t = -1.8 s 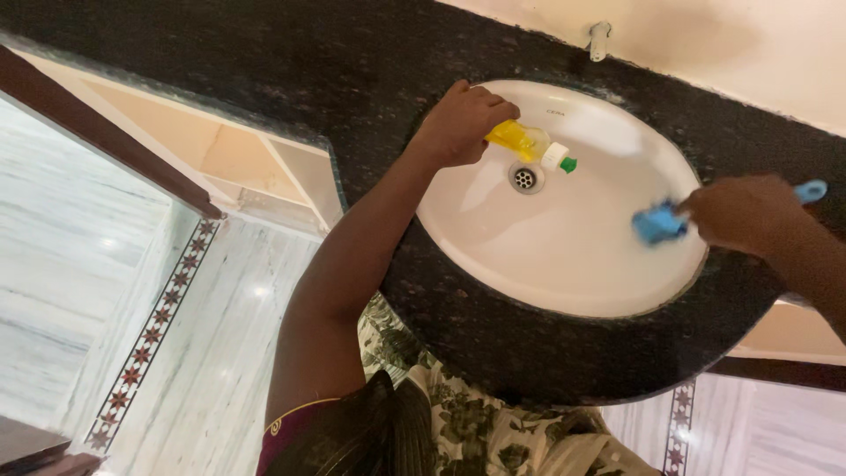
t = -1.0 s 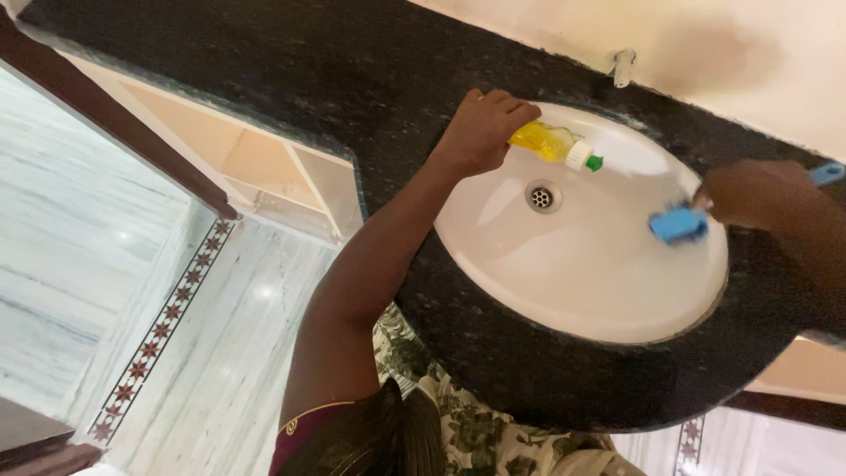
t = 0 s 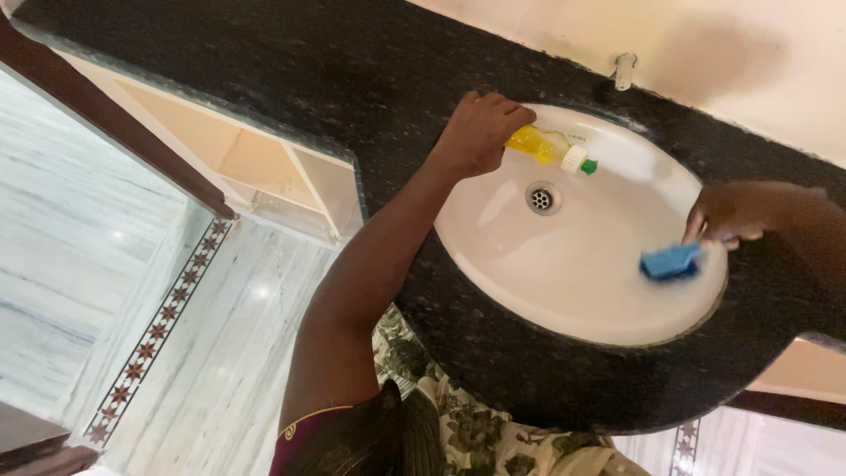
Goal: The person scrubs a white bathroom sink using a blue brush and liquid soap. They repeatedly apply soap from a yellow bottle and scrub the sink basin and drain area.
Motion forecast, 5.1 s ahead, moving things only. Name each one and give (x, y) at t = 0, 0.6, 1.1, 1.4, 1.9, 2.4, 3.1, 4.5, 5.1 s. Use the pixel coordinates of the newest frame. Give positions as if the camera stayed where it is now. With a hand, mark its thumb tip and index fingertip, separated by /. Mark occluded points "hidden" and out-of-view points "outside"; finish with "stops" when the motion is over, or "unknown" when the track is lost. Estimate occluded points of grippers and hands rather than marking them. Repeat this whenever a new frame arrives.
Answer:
blue scrub brush: (699, 249) (658, 252) (669, 285) (652, 279) (672, 177) (654, 267) (592, 187) (591, 288) (610, 209)
right hand: (701, 244)/(680, 245) (670, 260)/(643, 248) (684, 281)/(661, 274) (649, 287)/(630, 273) (684, 197)/(661, 174) (661, 274)/(641, 264) (604, 197)/(589, 185) (598, 295)/(593, 287) (613, 220)/(612, 211)

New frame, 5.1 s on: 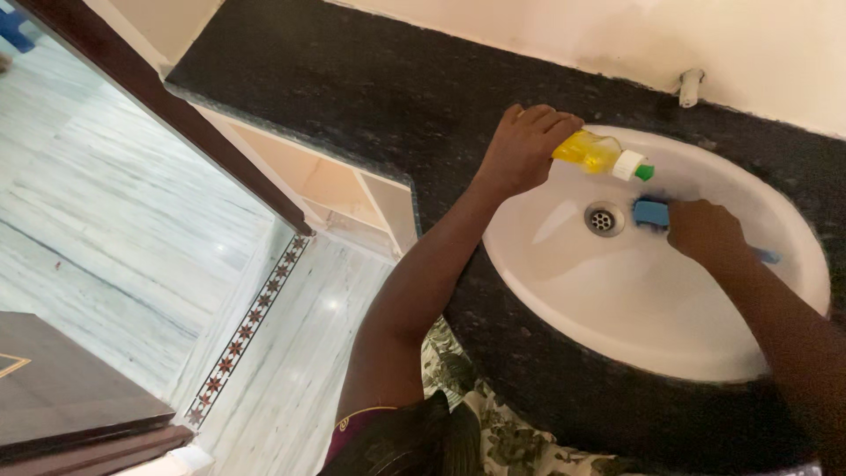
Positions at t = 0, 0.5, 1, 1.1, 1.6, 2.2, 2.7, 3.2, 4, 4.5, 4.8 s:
yellow liquid soap bottle: (595, 153) (577, 136) (553, 118) (552, 115) (563, 121) (556, 112) (559, 118) (566, 118) (569, 131) (573, 138) (563, 148)
blue scrub brush: (675, 219) (555, 230) (709, 166) (656, 157) (742, 183) (540, 217) (539, 198) (574, 193) (588, 215) (618, 215) (541, 234)
left hand: (549, 144)/(577, 121) (537, 133)/(559, 109) (516, 127)/(532, 99) (509, 128)/(530, 93) (517, 126)/(538, 96) (518, 115)/(531, 85) (525, 123)/(538, 91) (526, 124)/(543, 92) (523, 132)/(548, 105) (529, 130)/(552, 108) (528, 136)/(553, 119)
right hand: (679, 231)/(678, 221) (555, 238)/(553, 223) (719, 174)/(699, 157) (665, 163)/(645, 147) (754, 192)/(746, 169) (542, 229)/(530, 207) (543, 204)/(542, 192) (581, 202)/(575, 187) (586, 221)/(584, 210) (622, 239)/(625, 218) (558, 252)/(555, 239)

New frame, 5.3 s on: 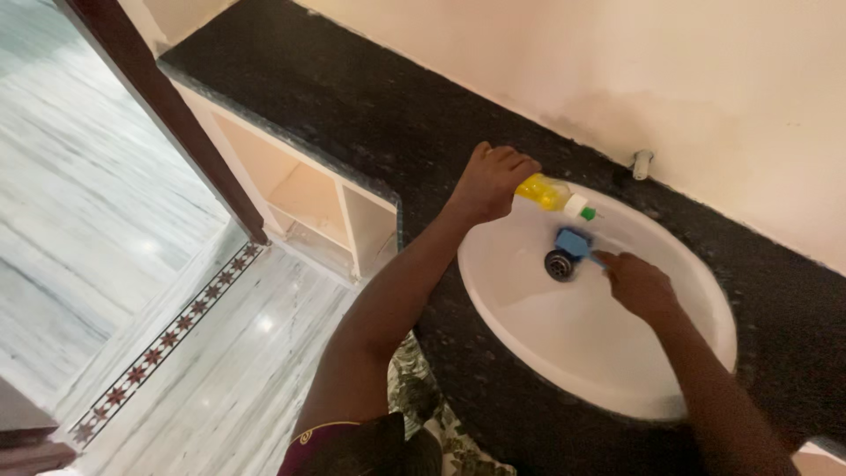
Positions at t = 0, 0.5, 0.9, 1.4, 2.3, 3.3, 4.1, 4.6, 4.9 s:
yellow liquid soap bottle: (545, 192) (558, 190) (551, 192) (594, 205) (572, 190) (579, 188) (567, 186) (548, 159) (552, 160)
blue scrub brush: (595, 257) (526, 268) (634, 299) (628, 325) (587, 262) (642, 321) (602, 293) (591, 226) (673, 271)
left hand: (511, 182)/(534, 167) (522, 182)/(543, 164) (520, 185)/(543, 168) (559, 187)/(593, 179) (539, 176)/(570, 165) (544, 177)/(572, 163) (533, 170)/(561, 160) (517, 162)/(538, 135) (515, 162)/(537, 140)
right hand: (608, 274)/(595, 251) (547, 287)/(531, 270) (636, 318)/(635, 303) (636, 349)/(632, 324) (592, 276)/(585, 255) (653, 336)/(643, 326) (604, 308)/(598, 286) (616, 251)/(594, 230) (686, 297)/(687, 272)

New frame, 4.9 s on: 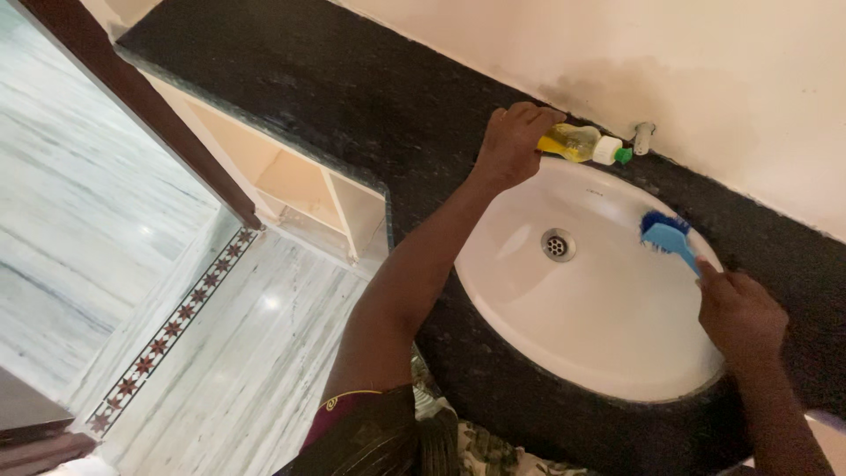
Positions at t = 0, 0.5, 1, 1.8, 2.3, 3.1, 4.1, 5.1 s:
yellow liquid soap bottle: (572, 141) (580, 146) (583, 137) (596, 147) (602, 157) (601, 169) (603, 169) (602, 178)
blue scrub brush: (689, 258) (661, 211) (622, 193) (604, 225) (674, 293) (633, 347) (565, 309) (554, 276)
left hand: (532, 143)/(558, 119) (544, 147)/(571, 124) (549, 139)/(571, 113) (554, 141)/(583, 117) (558, 146)/(589, 126) (560, 154)/(596, 140) (559, 155)/(595, 140) (570, 165)/(603, 149)
right hand: (702, 284)/(704, 260) (677, 228)/(675, 210) (632, 206)/(630, 186) (626, 230)/(601, 220) (703, 309)/(686, 295) (682, 357)/(656, 343) (589, 320)/(572, 305) (572, 287)/(555, 266)

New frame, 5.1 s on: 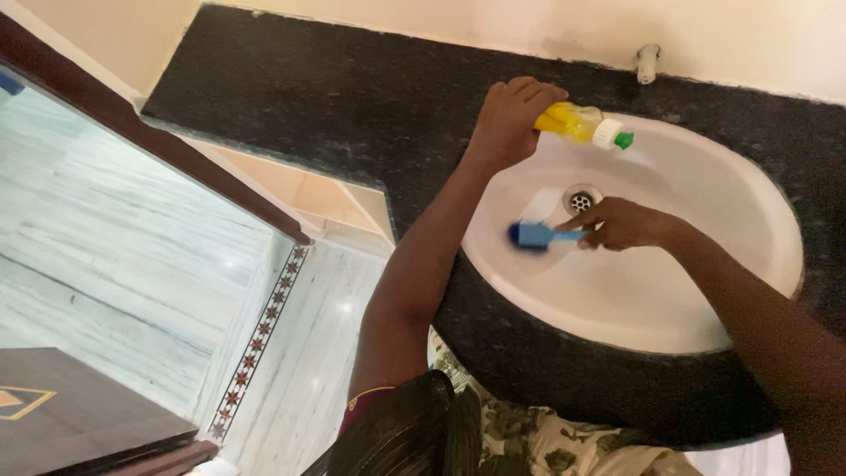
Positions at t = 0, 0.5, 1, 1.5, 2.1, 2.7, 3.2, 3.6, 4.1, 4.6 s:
blue scrub brush: (563, 235) (593, 201) (668, 223) (677, 218) (596, 229) (586, 202) (609, 227) (597, 197) (630, 185) (562, 191)
right hand: (584, 242)/(563, 224) (595, 224)/(577, 203) (673, 243)/(657, 220) (680, 239)/(664, 215) (603, 245)/(587, 223) (585, 214)/(579, 186) (613, 242)/(603, 218) (595, 217)/(587, 191) (635, 204)/(624, 177) (570, 205)/(562, 188)

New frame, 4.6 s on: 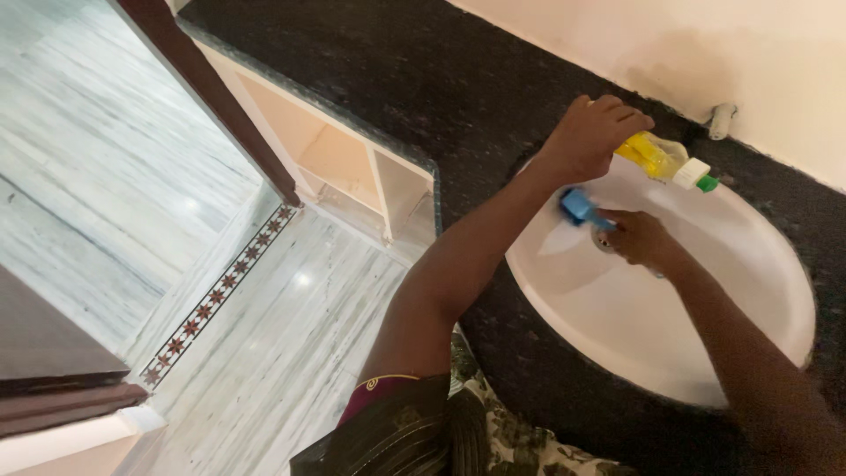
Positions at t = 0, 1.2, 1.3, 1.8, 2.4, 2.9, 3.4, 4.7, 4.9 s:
yellow liquid soap bottle: (654, 155) (648, 162) (650, 163) (641, 159) (655, 161) (653, 160) (642, 170) (651, 158) (648, 152)
blue scrub brush: (599, 221) (577, 268) (606, 252) (612, 235) (616, 237) (627, 233) (604, 249) (600, 245) (608, 241)
left hand: (609, 140)/(647, 123) (604, 149)/(646, 133) (605, 150)/(646, 132) (599, 144)/(638, 129) (606, 144)/(648, 130) (606, 150)/(647, 131) (603, 152)/(641, 144) (605, 142)/(646, 125) (600, 141)/(640, 119)
right hand: (605, 236)/(599, 218) (591, 280)/(571, 259) (615, 270)/(601, 247) (627, 243)/(609, 233) (626, 247)/(619, 238) (643, 244)/(629, 235) (629, 260)/(619, 250) (621, 256)/(605, 242) (620, 255)/(606, 241)

